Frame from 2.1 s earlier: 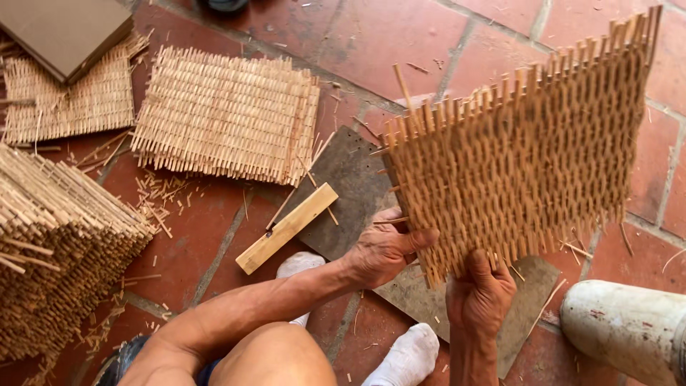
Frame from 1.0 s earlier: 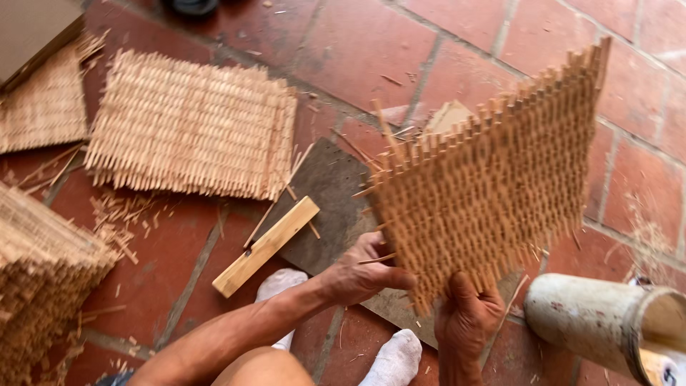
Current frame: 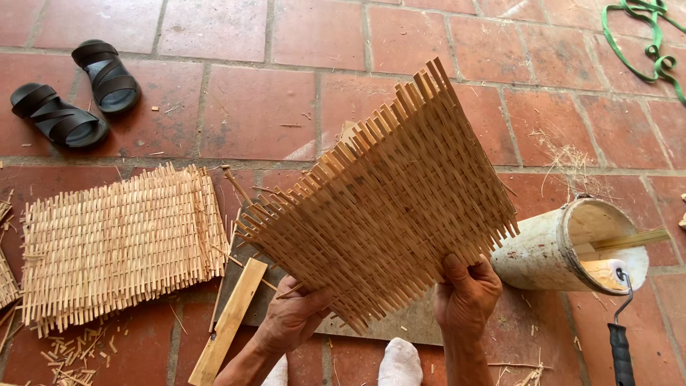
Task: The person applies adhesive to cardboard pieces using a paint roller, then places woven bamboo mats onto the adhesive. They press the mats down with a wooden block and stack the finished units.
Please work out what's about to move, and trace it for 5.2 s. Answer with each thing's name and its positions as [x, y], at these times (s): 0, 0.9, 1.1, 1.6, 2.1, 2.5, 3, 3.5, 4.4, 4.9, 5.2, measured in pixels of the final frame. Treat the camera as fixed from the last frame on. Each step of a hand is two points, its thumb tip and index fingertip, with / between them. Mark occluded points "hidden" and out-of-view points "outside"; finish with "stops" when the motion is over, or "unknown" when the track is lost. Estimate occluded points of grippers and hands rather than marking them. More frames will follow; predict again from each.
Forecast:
woven bamboo mat with cardboard backing: [384, 204] [378, 282] [377, 282] [362, 235] [231, 243] [226, 259] [282, 230] [307, 213] [276, 281] [122, 218] outside
left hand: [327, 291]/[335, 270] [310, 310]/[320, 295] [310, 303]/[324, 295] [294, 286]/[304, 252] [129, 385]/[146, 313] outside/[153, 333] [207, 357]/[201, 307] [226, 339]/[212, 270] [178, 350]/[188, 324] outside unknown
right hand: [455, 259]/[461, 251] [465, 271]/[466, 246] [467, 293]/[465, 268] [422, 249]/[422, 230] [342, 213]/[330, 194] [321, 257]/[318, 209] [364, 234]/[359, 196] [386, 228]/[384, 188] [355, 264]/[358, 215] [230, 165]/[220, 158] outside

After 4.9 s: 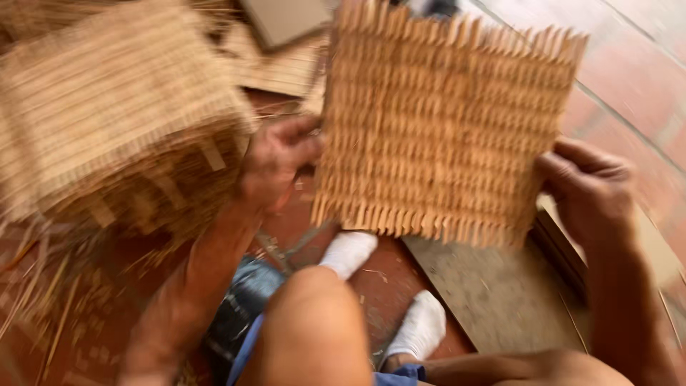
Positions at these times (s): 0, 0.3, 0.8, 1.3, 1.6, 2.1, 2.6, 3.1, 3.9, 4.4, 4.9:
woven bamboo mat with cardboard backing: [439, 127] outside [138, 62] [135, 56] [137, 60] [144, 63] [125, 80] [128, 94] [128, 101] stops
woven bamboo mat: [372, 126] [372, 126] [372, 126] [372, 126] [372, 126] [372, 126] [372, 126] [372, 126] [372, 126] [387, 124] [388, 123]
left hand: [323, 139]/[332, 125] [41, 12]/[33, 1] [53, 110]/[46, 105] [53, 110]/[47, 108] [58, 114]/[45, 116] [64, 116]/[48, 124] [129, 68]/[112, 37] [135, 90]/[112, 55] [328, 104]/[321, 97] [342, 115]/[329, 108] [322, 99]/[315, 91]
right hand: [548, 155]/[539, 143] outside [224, 26]/[228, 29] [238, 30]/[218, 25] [217, 22]/[221, 21] [219, 36]/[246, 36] [126, 67]/[139, 40] [194, 43]/[187, 6] [457, 344]/[455, 340] unknown

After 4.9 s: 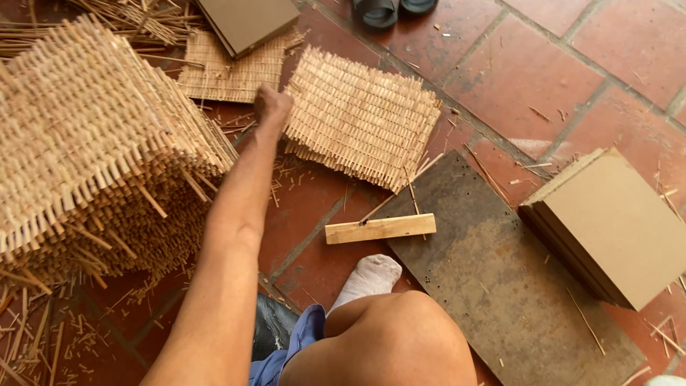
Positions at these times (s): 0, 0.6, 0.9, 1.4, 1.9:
woven bamboo mat: [362, 116] [458, 187] [514, 280] [472, 294] [476, 296]
left hand: [289, 98]/[280, 90] [455, 184]/[428, 185] [443, 248]/[448, 243] [421, 260]/[408, 250] [431, 264]/[423, 247]
right hand: [460, 360]/[454, 362] outside outside/[550, 385] [507, 381]/[522, 375] [521, 378]/[538, 368]

